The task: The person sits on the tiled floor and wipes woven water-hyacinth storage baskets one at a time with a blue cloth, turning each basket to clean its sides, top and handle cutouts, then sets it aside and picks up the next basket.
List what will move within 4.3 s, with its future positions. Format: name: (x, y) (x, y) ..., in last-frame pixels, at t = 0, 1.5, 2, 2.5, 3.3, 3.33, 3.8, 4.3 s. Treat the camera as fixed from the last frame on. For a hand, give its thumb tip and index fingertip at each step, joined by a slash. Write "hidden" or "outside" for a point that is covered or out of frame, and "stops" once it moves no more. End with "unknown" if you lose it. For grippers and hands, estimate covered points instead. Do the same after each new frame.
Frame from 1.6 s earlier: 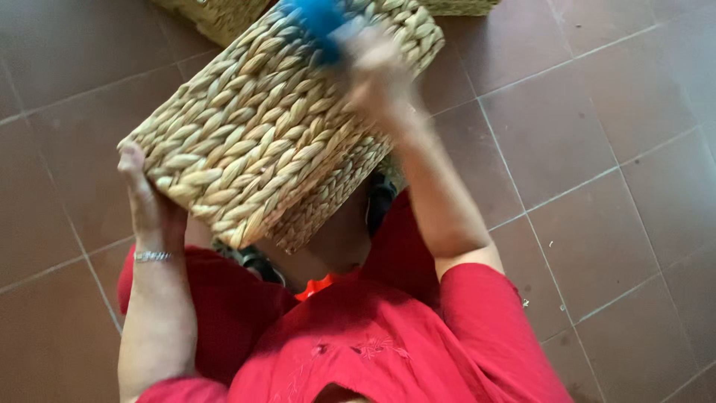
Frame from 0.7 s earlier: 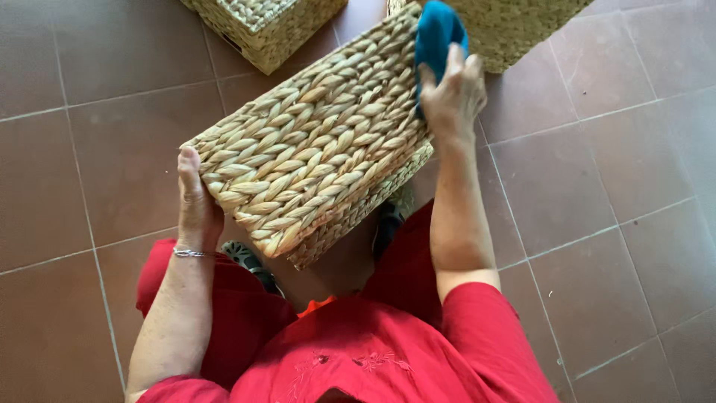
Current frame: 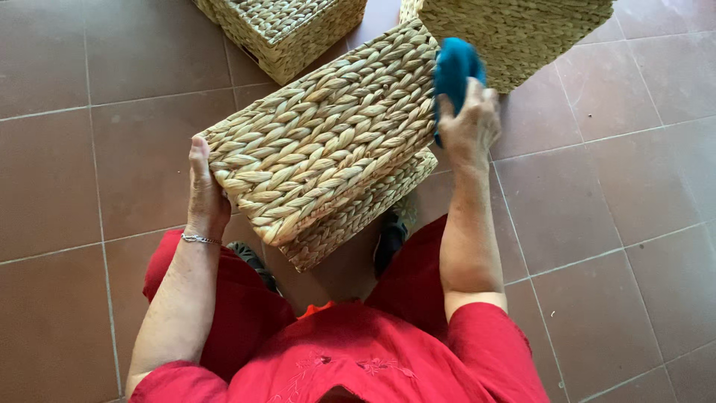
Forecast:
blue cloth: (456, 76) hidden (251, 172) (336, 108) (450, 95) (451, 96) (424, 85) (310, 83)
woven water-hyacinth basket: (322, 134) (310, 163) (302, 157) (284, 144) (303, 142) (304, 143) (226, 133) (118, 143)
left hand: (190, 137)/(230, 124) (175, 162)/(217, 137) (139, 186)/(171, 158) (140, 193)/(160, 169) (209, 168)/(221, 156) (212, 167)/(223, 156) (99, 118)/(107, 106) (42, 44)/(47, 46)

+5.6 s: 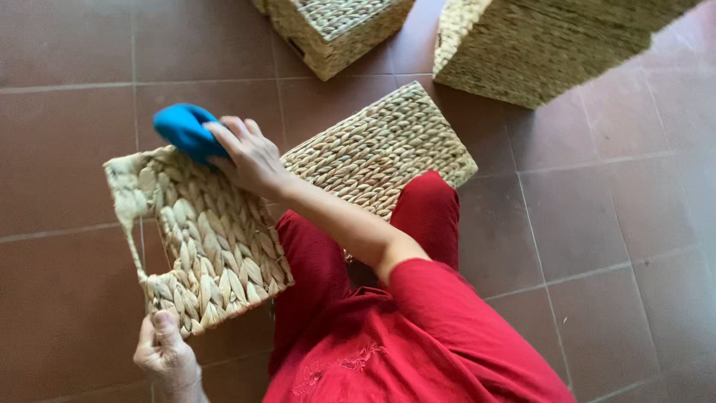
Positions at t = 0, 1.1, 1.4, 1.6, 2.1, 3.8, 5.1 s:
blue cloth: (190, 131) (189, 314) (126, 161) (137, 219) (161, 129) (232, 268) (226, 249)
woven water-hyacinth basket: (201, 241) (171, 240) (181, 249) (170, 248) (179, 255) (217, 195) (209, 175)
left hand: (157, 313)/(174, 315) (142, 275)/(158, 275) (132, 269)/(148, 271) (130, 262)/(145, 265) (130, 269)/(144, 272) (150, 241)/(174, 236) (147, 146)/(150, 143)
right hand: (211, 166)/(203, 137) (230, 334)/(207, 308) (165, 197)/(148, 171) (169, 240)/(157, 217) (184, 155)/(183, 135) (268, 263)/(255, 247) (255, 267)/(236, 243)

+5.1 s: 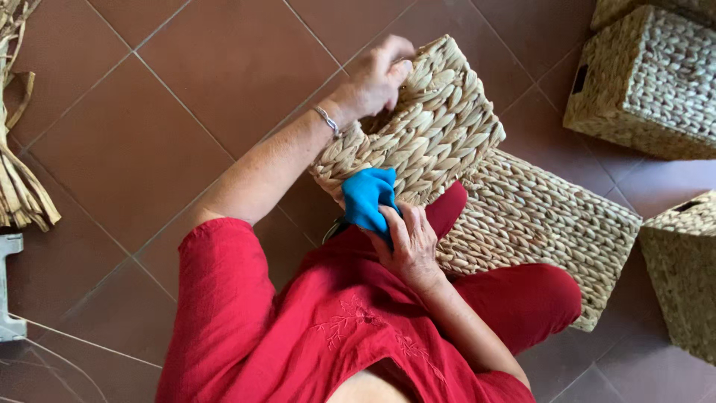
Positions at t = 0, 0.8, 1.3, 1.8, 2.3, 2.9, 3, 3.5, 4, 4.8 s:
blue cloth: (369, 199) (372, 189) (386, 127) (510, 49) (455, 123) (372, 197) (418, 153) (524, 118) (411, 140) (417, 89)
woven water-hyacinth basket: (412, 129) (414, 118) (416, 120) (409, 132) (404, 143) (408, 129) (404, 135) (404, 134) (392, 119) (381, 115)
left hand: (406, 64)/(408, 63) (430, 43)/(430, 48) (436, 31)/(433, 46) (438, 42)/(433, 53) (418, 61)/(419, 70) (417, 61)/(415, 72) (420, 54)/(417, 61) (374, 102)/(367, 118) (328, 140)/(328, 140) (314, 126)/(314, 135)
right hand: (369, 231)/(382, 206) (392, 206)/(397, 189) (394, 163)/(404, 142) (478, 95)/(507, 76) (449, 155)/(473, 134) (390, 226)/(395, 207) (422, 182)/(434, 167) (496, 142)/(528, 126) (408, 171)/(431, 146) (404, 114)/(427, 94)

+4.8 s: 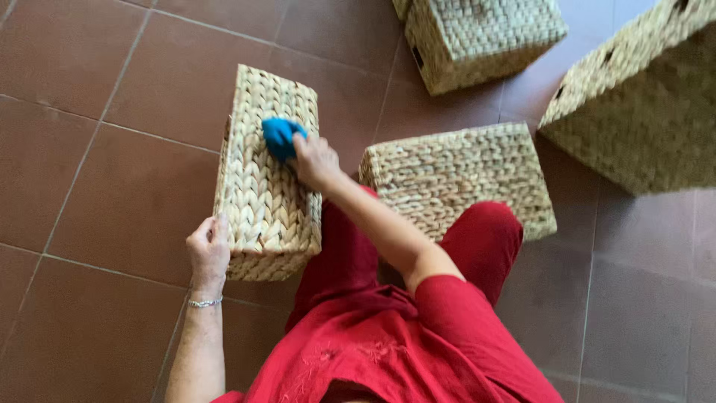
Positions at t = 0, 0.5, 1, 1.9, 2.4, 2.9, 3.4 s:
blue cloth: (282, 138) (409, 152) (428, 156) (522, 81) (531, 137) (539, 184) (545, 232)
woven water-hyacinth basket: (271, 174) (244, 155) (340, 112) (476, 66) hidden hidden hidden
woven water-hyacinth basket: (456, 188) (456, 188) (456, 188) (456, 188) (456, 188) (456, 188) (452, 210)
left hand: (221, 216)/(228, 223) (172, 155)/(178, 171) (255, 74)/(266, 81) unknown
right hand: (287, 161)/(291, 137) (403, 155)/(399, 151) (448, 152)/(423, 146) (544, 53)/(542, 49) unknown

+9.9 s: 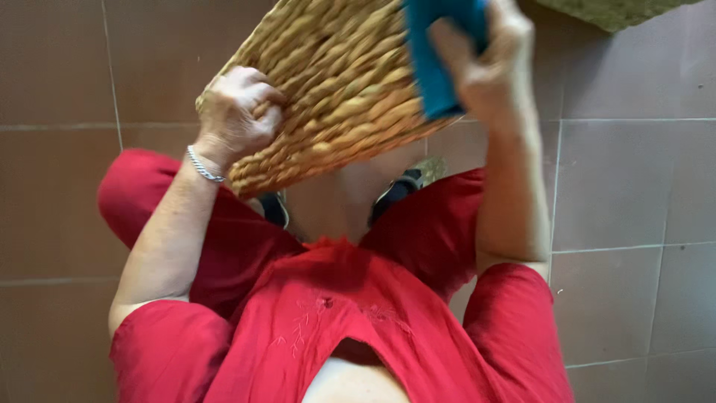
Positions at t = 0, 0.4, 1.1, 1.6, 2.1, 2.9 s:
blue cloth: (439, 50) (349, 16) outside (249, 38) (169, 28) (146, 57)
woven water-hyacinth basket: (324, 90) (326, 78) (331, 50) (326, 56) (307, 20) (299, 17)
right hand: (431, 34)/outside (346, 68)/(364, 2) outside (308, 86)/(288, 71) (247, 73)/(232, 27) (231, 89)/(203, 53)

